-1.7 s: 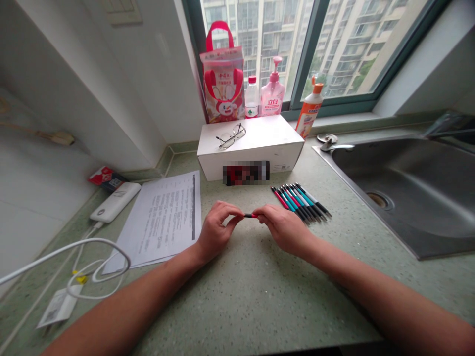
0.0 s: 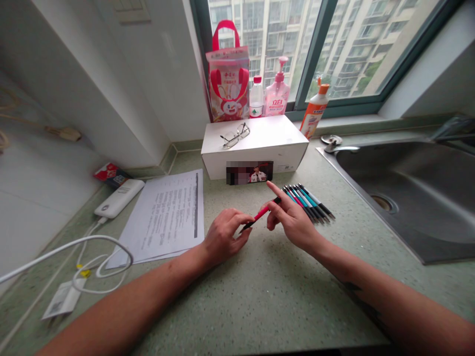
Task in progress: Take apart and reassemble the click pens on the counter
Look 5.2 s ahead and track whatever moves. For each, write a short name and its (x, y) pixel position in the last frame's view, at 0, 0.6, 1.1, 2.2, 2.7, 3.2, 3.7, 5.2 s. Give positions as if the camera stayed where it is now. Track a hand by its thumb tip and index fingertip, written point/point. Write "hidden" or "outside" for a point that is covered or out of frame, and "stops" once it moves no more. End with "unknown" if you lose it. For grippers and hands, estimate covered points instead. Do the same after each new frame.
red click pen: (260, 214) (294, 193) hidden hidden hidden hidden hidden hidden
bunch of click pens: (308, 203) (308, 203) (291, 198) (297, 199) (270, 217) (259, 222) (243, 220) (252, 212)
left hand: (249, 227)/(253, 222) (249, 224)/(251, 215) (249, 223)/(253, 216) (248, 224)/(254, 218) (274, 237)/(251, 193) (274, 223)/(267, 207) (260, 214)/(255, 209) (261, 216)/(258, 213)
right hand: (268, 201)/(267, 182) (287, 191)/(288, 185) (278, 205)/(301, 183) (303, 208)/(305, 202) (253, 217)/(262, 216) (246, 225)/(247, 212) (244, 235)/(243, 207) (254, 214)/(247, 195)

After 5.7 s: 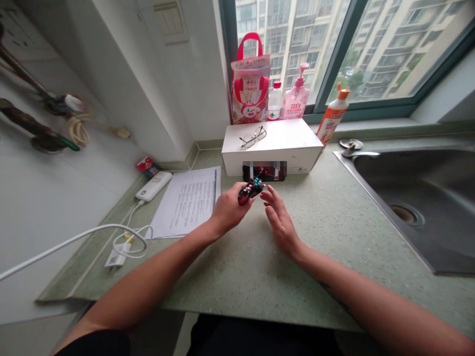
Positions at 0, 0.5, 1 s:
bunch of click pens: (250, 192) (213, 201) (217, 204)
left hand: (252, 198)/(251, 188) (215, 204)/(210, 196) (221, 208)/(213, 199)
right hand: (266, 207)/(267, 186) (258, 209)/(258, 191) (256, 212)/(255, 192)

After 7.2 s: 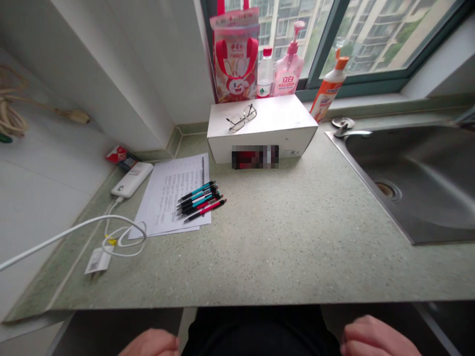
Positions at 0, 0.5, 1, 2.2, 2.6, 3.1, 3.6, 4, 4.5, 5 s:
red click pen: (206, 211) (212, 207) (229, 204) (251, 196) stops

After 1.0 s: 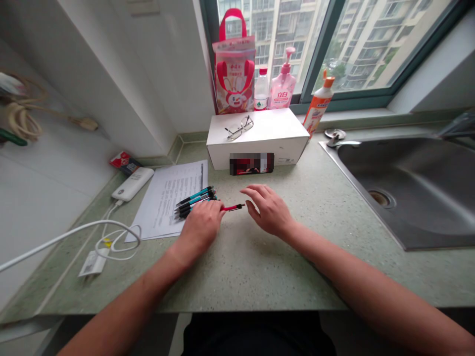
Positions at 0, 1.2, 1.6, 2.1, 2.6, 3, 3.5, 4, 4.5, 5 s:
red click pen: (226, 209) (248, 200) (247, 202) (247, 200) (247, 196) (248, 198) (249, 200) (247, 199) (248, 201) (251, 200)
left hand: (226, 210)/(223, 210) (240, 203)/(242, 201) (243, 206)/(245, 202) (241, 203)/(243, 201) stops
right hand: (249, 202)/(241, 195) (250, 200)/(248, 200) (249, 203)/(247, 201) (251, 198)/(251, 197) (253, 193)/(257, 185) (251, 194)/(253, 191) (252, 194)/(252, 192) (252, 200)/(249, 198) stops

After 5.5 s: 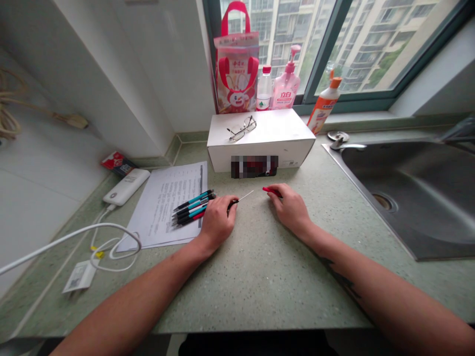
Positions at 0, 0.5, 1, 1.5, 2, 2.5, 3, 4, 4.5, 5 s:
red click pen: (268, 189) (259, 204) (259, 202) (253, 202) (249, 201) (256, 201) (255, 201) (260, 199) stops
black pen grip section: (232, 203) (239, 207) (237, 207) (232, 202) (240, 206) (238, 206) (238, 207) (243, 203) (253, 210) (252, 208)
thin white ink refill: (246, 196) (248, 205) (247, 205) (244, 197) (252, 205) (253, 205) (251, 206) (259, 210) (256, 212) (254, 213)
left hand: (235, 206)/(239, 201) (240, 209)/(242, 207) (238, 208)/(240, 207) (234, 203)/(236, 201) (242, 208)/(244, 206) (241, 208)/(244, 205) (241, 208)/(242, 205) (239, 211)/(250, 209) (249, 213)/(250, 209) (246, 208)/(245, 207)
right hand: (269, 193)/(266, 191) (264, 202)/(259, 205) (267, 200)/(258, 201) (257, 201)/(252, 201) (256, 207)/(249, 201) (262, 201)/(260, 203) (262, 202)/(262, 204) (262, 211)/(259, 206) (259, 209)/(260, 213) (259, 208)/(258, 212)

